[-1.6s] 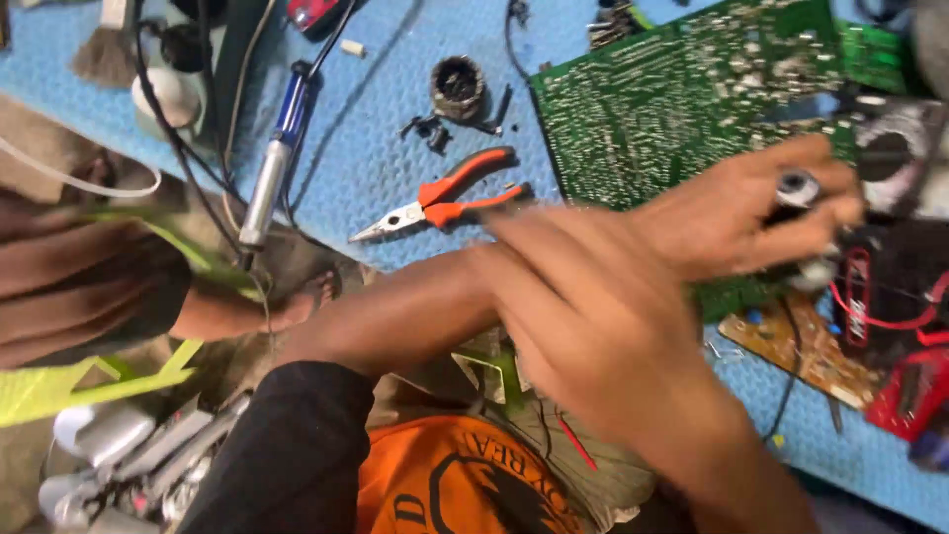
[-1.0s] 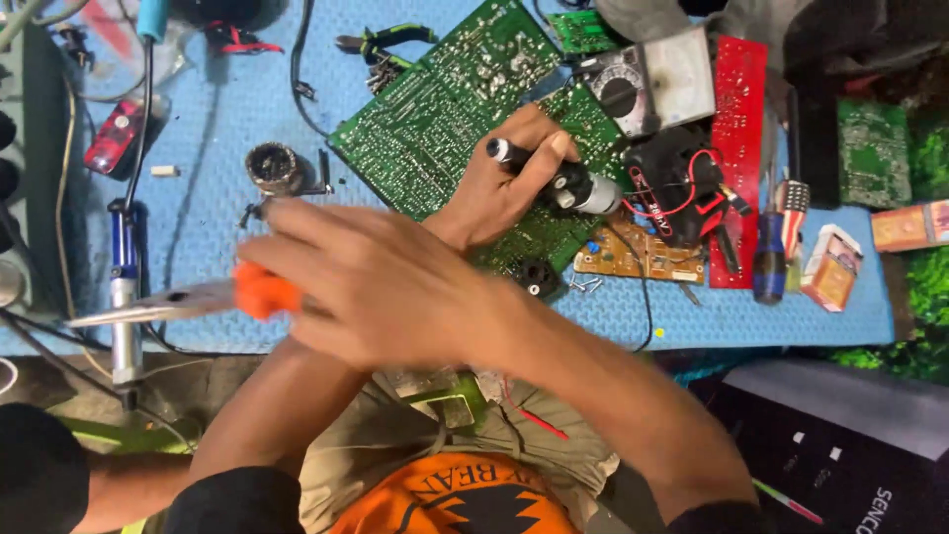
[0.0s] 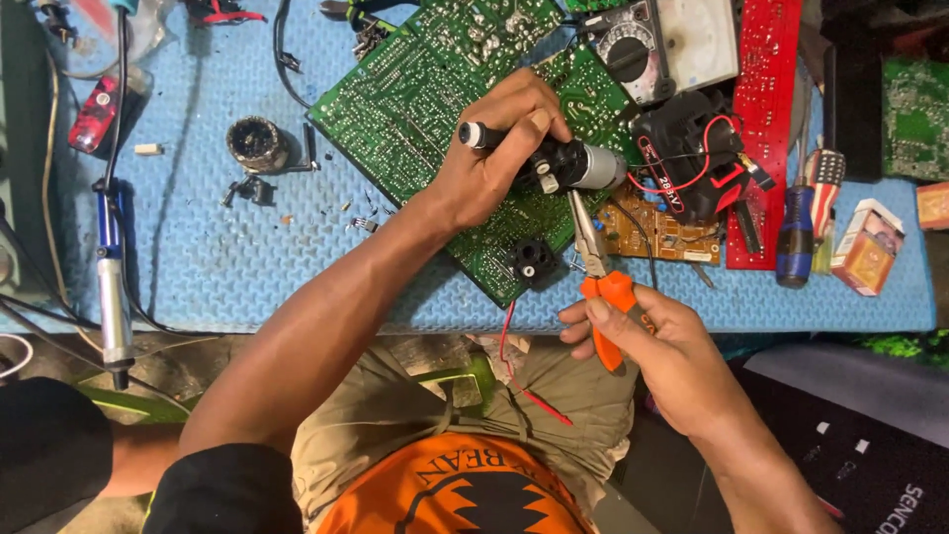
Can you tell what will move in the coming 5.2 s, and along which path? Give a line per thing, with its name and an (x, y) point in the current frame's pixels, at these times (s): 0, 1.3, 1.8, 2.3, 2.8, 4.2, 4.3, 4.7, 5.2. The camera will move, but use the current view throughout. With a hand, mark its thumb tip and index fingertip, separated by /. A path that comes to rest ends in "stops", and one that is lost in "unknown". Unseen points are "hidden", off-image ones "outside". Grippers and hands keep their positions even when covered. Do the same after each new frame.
orange-handled needle-nose pliers: (602, 280) (591, 271) (600, 275) (635, 327) (657, 348) (656, 353) (654, 356) (632, 361) (582, 358)
black pump assembly with silver motor: (549, 160) (556, 165) (558, 174) (561, 169) (542, 139) stops
small white valve with black rings: (549, 184) (547, 178) (550, 192) (584, 229) (644, 303) (708, 305) (703, 304) (655, 303) (577, 310)
left hand: (544, 114)/(565, 142) (550, 128)/(575, 144) (557, 146)/(578, 152) (555, 138)/(567, 152) (527, 72)/(550, 99) (479, 36)/(461, 33) (488, 43)/(475, 46) (450, 92)/(425, 65) (588, 350)/(595, 308)
right hand: (596, 304)/(573, 302) (588, 297)/(565, 291) (592, 298)/(586, 331) (621, 357)/(619, 385) (639, 338)/(636, 334) (640, 372)/(616, 355) (640, 375)/(612, 360) (617, 379)/(595, 366) (567, 372)/(573, 343)

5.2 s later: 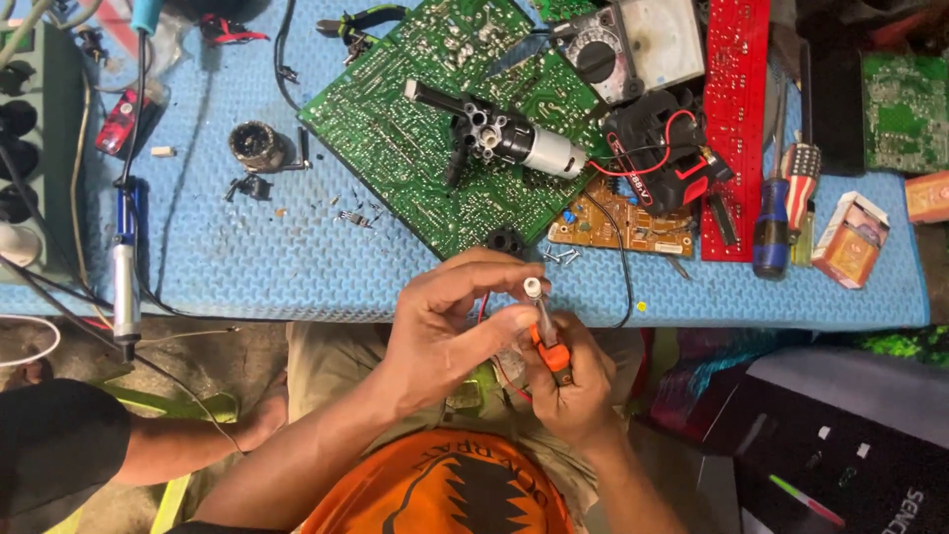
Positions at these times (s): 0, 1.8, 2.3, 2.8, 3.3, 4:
orange-handled needle-nose pliers: (550, 341) (594, 313) (600, 305) (600, 297) (612, 280) (612, 280)
small white valve with black rings: (532, 286) hidden hidden (542, 281) (516, 246) (520, 249)
right hand: (533, 352)/(541, 326) (572, 321)/(578, 290) (576, 313)/(578, 288) (579, 303)/(569, 285) (596, 300)/(595, 282) (595, 299)/(589, 280)

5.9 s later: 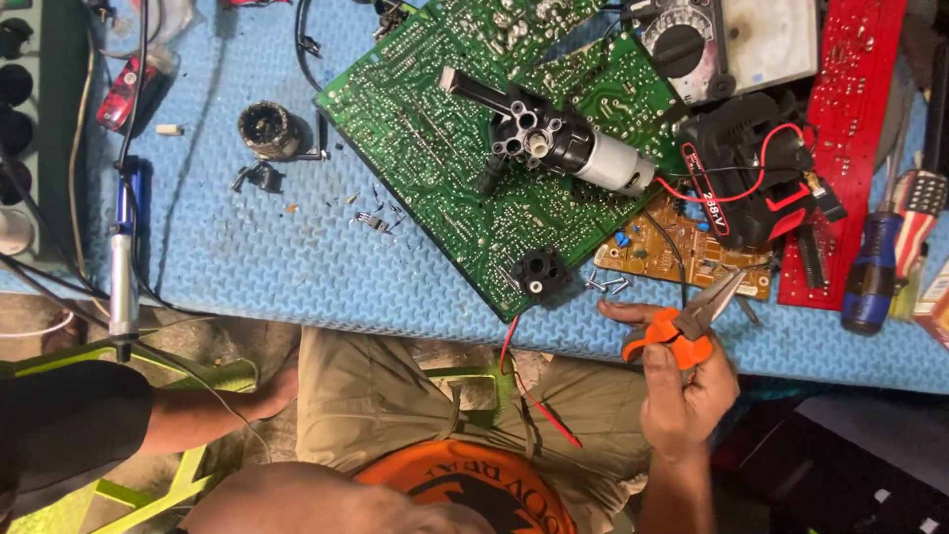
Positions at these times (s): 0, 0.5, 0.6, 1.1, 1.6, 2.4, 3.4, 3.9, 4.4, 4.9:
orange-handled needle-nose pliers: (684, 329) (684, 337) (683, 336) (719, 320) (670, 282) (723, 309) stops
black pump assembly with silver motor: (552, 139) (552, 139) (552, 139) (552, 139) (552, 139) (552, 146) (643, 222) (654, 227) (643, 236) (630, 219)
small white valve with black rings: hidden hidden hidden (502, 406) (421, 233) hidden hidden hidden hidden hidden
right hand: (657, 343)/(642, 347) (657, 349)/(648, 341) (655, 349)/(650, 340) (668, 319)/(685, 320) (628, 300)/(685, 302) (536, 194)/(569, 96) (587, 223)/(649, 165) (592, 255)/(675, 188) (654, 215)/(621, 209) (626, 218)/(679, 188)

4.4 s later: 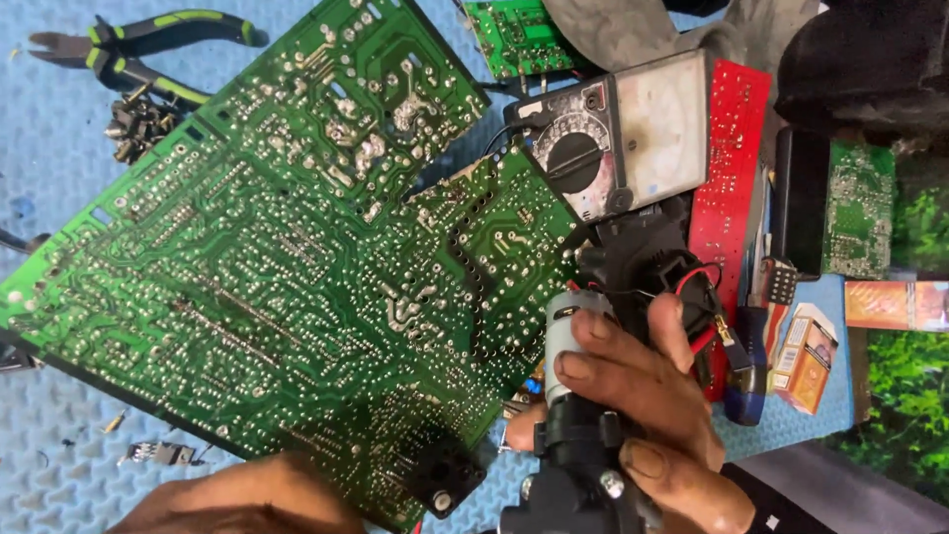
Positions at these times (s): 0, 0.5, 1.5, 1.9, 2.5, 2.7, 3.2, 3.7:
black pump assembly with silver motor: (581, 452) (571, 459) (461, 358) (470, 358) (470, 358) (470, 358) (442, 351) (439, 364)
small white valve with black rings: hidden hidden (385, 501) outside (481, 526) (474, 468) (455, 440) (451, 421)
right hand: (595, 436)/(549, 414) (566, 458)/(639, 443) (505, 393)/(510, 352) outside outside (479, 518)/(497, 523) (444, 473)/(458, 478) (445, 445)/(458, 452)

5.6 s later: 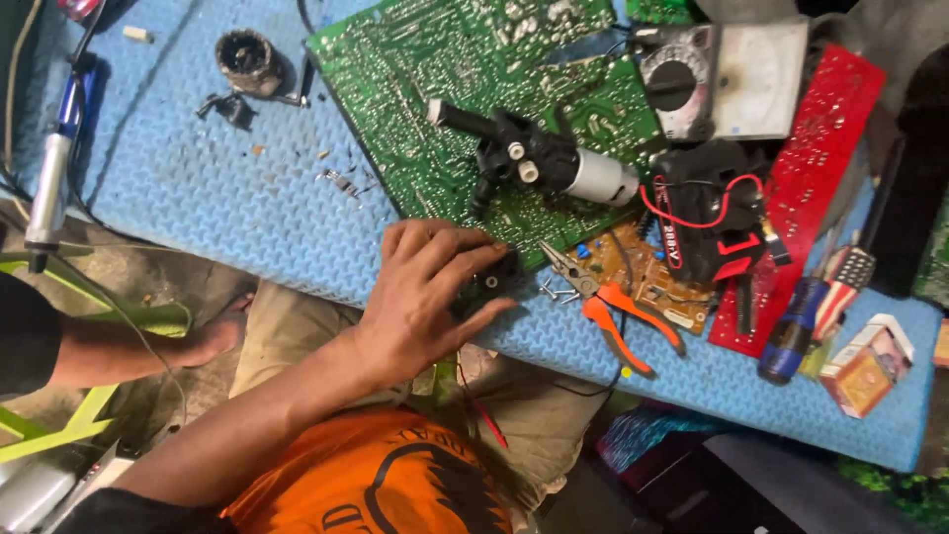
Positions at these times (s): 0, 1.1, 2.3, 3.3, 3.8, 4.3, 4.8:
black square pump cover: (495, 271) (500, 229) (526, 174) (545, 187) (519, 166) (510, 162) (506, 161)
left hand: (518, 303)/(502, 247) (483, 261)/(486, 171) (484, 194)/(480, 159) (496, 239)/(488, 204) (480, 227)/(469, 184) (448, 175)/(431, 131) (458, 155)/(416, 64)
right hand: (791, 524)/(803, 477) (502, 255)/(532, 232) (530, 198)/(569, 159) (526, 205)/(580, 153) (508, 179)/(528, 139) (502, 173)/(517, 134) (495, 174)/(513, 135)

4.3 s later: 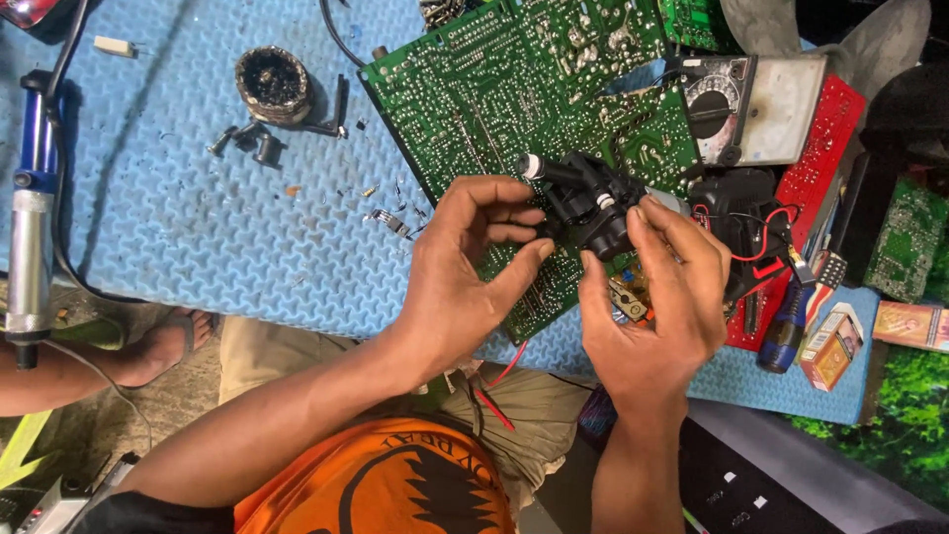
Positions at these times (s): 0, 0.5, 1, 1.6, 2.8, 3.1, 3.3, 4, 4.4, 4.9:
black pump assembly with silver motor: (605, 190) (605, 190) (605, 196) (615, 223) (613, 244) (607, 249) (608, 252) (600, 205) (596, 211) (606, 186)
black square pump cover: (609, 230) (604, 228) (602, 236) (622, 267) (624, 279) (620, 281) (624, 280) (631, 234) (627, 235) (640, 213)
left hand: (546, 244)/(528, 199) (553, 222)/(507, 125) (566, 205)/(565, 163) (604, 270)/(585, 211) (621, 285)/(636, 228) (614, 290)/(631, 231) (614, 283)/(629, 233) (617, 241)/(604, 175) (625, 269)/(615, 185) (628, 244)/(636, 148)
right hand: (598, 239)/(635, 214) (589, 239)/(629, 214) (586, 250)/(624, 229) (594, 285)/(646, 272) (603, 293)/(638, 282) (599, 291)/(641, 284) (591, 288)/(637, 284) (635, 259)/(676, 245) (653, 255)/(663, 240) (682, 336)/(687, 331)

